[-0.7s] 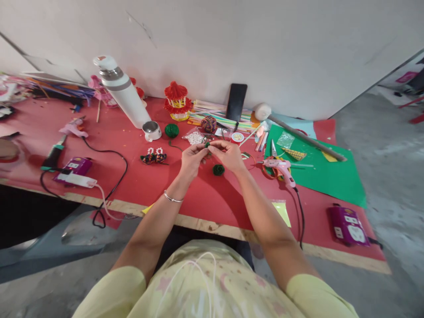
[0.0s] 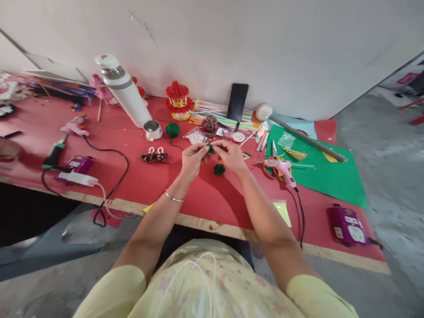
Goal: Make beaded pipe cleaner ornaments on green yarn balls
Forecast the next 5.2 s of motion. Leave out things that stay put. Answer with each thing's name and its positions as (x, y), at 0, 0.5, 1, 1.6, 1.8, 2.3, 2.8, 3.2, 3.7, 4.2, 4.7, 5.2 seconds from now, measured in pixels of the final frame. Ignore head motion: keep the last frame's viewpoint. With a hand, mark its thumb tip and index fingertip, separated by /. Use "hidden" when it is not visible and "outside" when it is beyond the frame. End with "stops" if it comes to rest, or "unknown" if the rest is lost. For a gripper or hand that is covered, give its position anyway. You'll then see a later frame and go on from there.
green pipe cleaner piece: (210, 147) (210, 147) (214, 150) (211, 152) (215, 151) stops
left hand: (210, 146)/(208, 146) (210, 147)/(209, 146) (212, 148)/(210, 147) (202, 140)/(209, 151) (212, 147)/(211, 149) (216, 158)/(216, 155) (218, 157)/(219, 156) (217, 156)/(218, 155) (217, 155)/(217, 154) stops
right hand: (213, 147)/(210, 145) (212, 146)/(210, 146) (214, 152)/(212, 150) (215, 153)/(213, 151) (216, 152)/(215, 150) (219, 153)/(217, 151) (217, 153)/(219, 156) (221, 151)/(221, 150) (219, 154)/(218, 147) (220, 154)/(218, 145) stops

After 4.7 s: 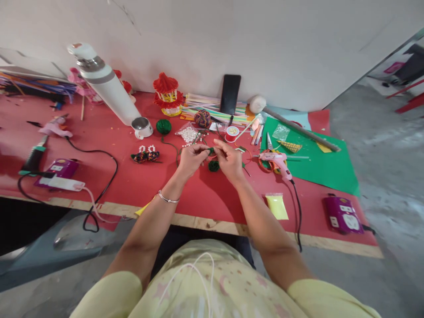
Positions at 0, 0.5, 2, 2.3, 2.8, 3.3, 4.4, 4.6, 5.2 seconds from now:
right hand: (214, 149)/(213, 139) (214, 150)/(213, 138) (210, 152)/(211, 146) (214, 151)/(212, 148) (213, 150)/(210, 151) (211, 151)/(208, 150) (213, 152)/(211, 153) (214, 150)/(212, 152) (217, 146)/(217, 156)

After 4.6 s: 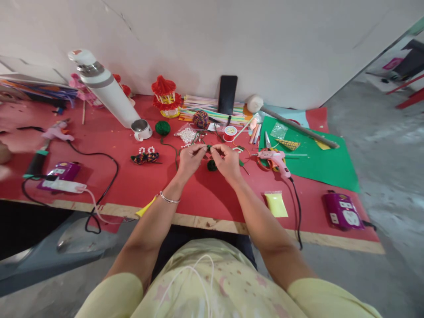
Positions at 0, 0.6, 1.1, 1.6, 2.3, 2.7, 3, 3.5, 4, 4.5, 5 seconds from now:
left hand: (206, 148)/(209, 149) (205, 146)/(207, 149) (206, 146)/(207, 151) (206, 145)/(209, 149) (209, 149)/(208, 149) (212, 153)/(212, 154) (213, 154)/(212, 156) (215, 156)/(212, 159) (212, 154)/(210, 156) (209, 148)/(207, 150) (212, 150)/(211, 150)
right hand: (212, 149)/(210, 152) (214, 146)/(215, 155) (210, 150)/(208, 150) (210, 150)/(208, 151) (211, 149)/(212, 145) (213, 146)/(212, 154) (210, 148)/(214, 155) (212, 146)/(219, 158) (213, 146)/(216, 158) (211, 150)/(208, 150) (213, 149)/(210, 148)

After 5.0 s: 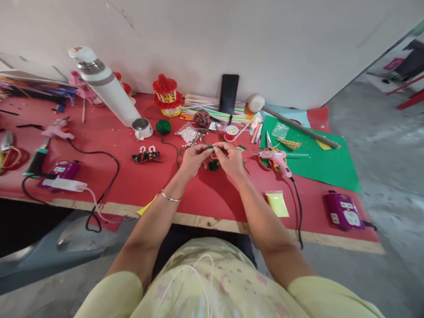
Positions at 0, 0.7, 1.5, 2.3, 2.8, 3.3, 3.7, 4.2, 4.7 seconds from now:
green pipe cleaner piece: (213, 149) (210, 147) (198, 161) (197, 162) (197, 162) (197, 162) (197, 162) (197, 162) hidden
green yarn ball: (213, 164) (213, 164) (213, 164) (213, 164) (213, 164) (214, 164) (214, 164) (219, 155) (219, 151)
left hand: (214, 149)/(213, 149) (211, 148)/(209, 148) (197, 159)/(198, 158) (206, 147)/(205, 150) (210, 151)/(209, 151) (205, 150)/(204, 147) (203, 153)/(205, 149) (201, 148)/(203, 146) (203, 148)/(204, 147)
right hand: (215, 148)/(213, 147) (213, 149)/(212, 147) (210, 159)/(211, 156) (206, 152)/(210, 143) (212, 152)/(212, 150) (209, 167)/(212, 152) (208, 168)/(212, 153) (218, 154)/(219, 147) (217, 155)/(220, 144)

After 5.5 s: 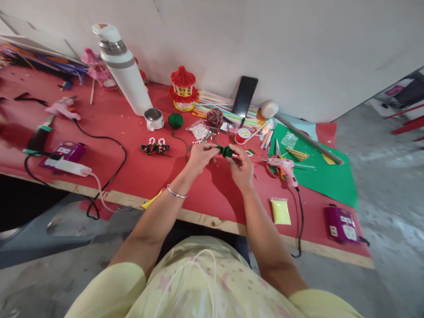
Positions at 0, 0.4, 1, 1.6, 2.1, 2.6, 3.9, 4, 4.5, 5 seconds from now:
green yarn ball: (227, 152) (227, 153) (228, 154) (225, 157) (223, 154) (223, 156) (219, 149) (219, 149) (222, 151) (219, 147)
left hand: (219, 150)/(220, 150) (220, 148)/(220, 151) (228, 157)/(224, 148) (224, 160)/(225, 152) (222, 154)/(223, 147) (223, 157)/(225, 150) (217, 148)/(214, 144) (218, 148)/(215, 144) (221, 150)/(219, 145) (217, 147)/(215, 139)
right hand: (228, 157)/(230, 147) (227, 158)/(227, 148) (226, 159)/(229, 149) (248, 150)/(242, 154) (237, 153)/(235, 162) (235, 153)/(232, 157) (238, 152)/(234, 164) (235, 154)/(234, 154) (230, 157)/(231, 150) (233, 154)/(229, 154)

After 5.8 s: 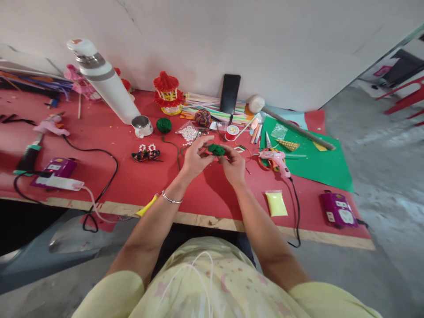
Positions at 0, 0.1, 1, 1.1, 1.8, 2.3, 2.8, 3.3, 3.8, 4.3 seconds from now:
green yarn ball: (217, 150) (218, 151) (209, 146) (209, 146) (212, 150) (201, 143) (188, 137) (195, 139) stops
left hand: (215, 157)/(214, 139) (214, 156)/(216, 139) (208, 149)/(207, 140) (207, 148)/(206, 143) (214, 148)/(210, 146) (204, 140)/(200, 141) (185, 130)/(185, 135) (194, 135)/(193, 138) stops
right hand: (219, 154)/(219, 146) (221, 154)/(220, 146) (221, 151)/(218, 152) (226, 148)/(222, 161) (218, 153)/(217, 147) (217, 164)/(212, 161) (221, 175)/(224, 181) (209, 175)/(211, 172) (211, 175)/(215, 168) (201, 217)/(197, 204)

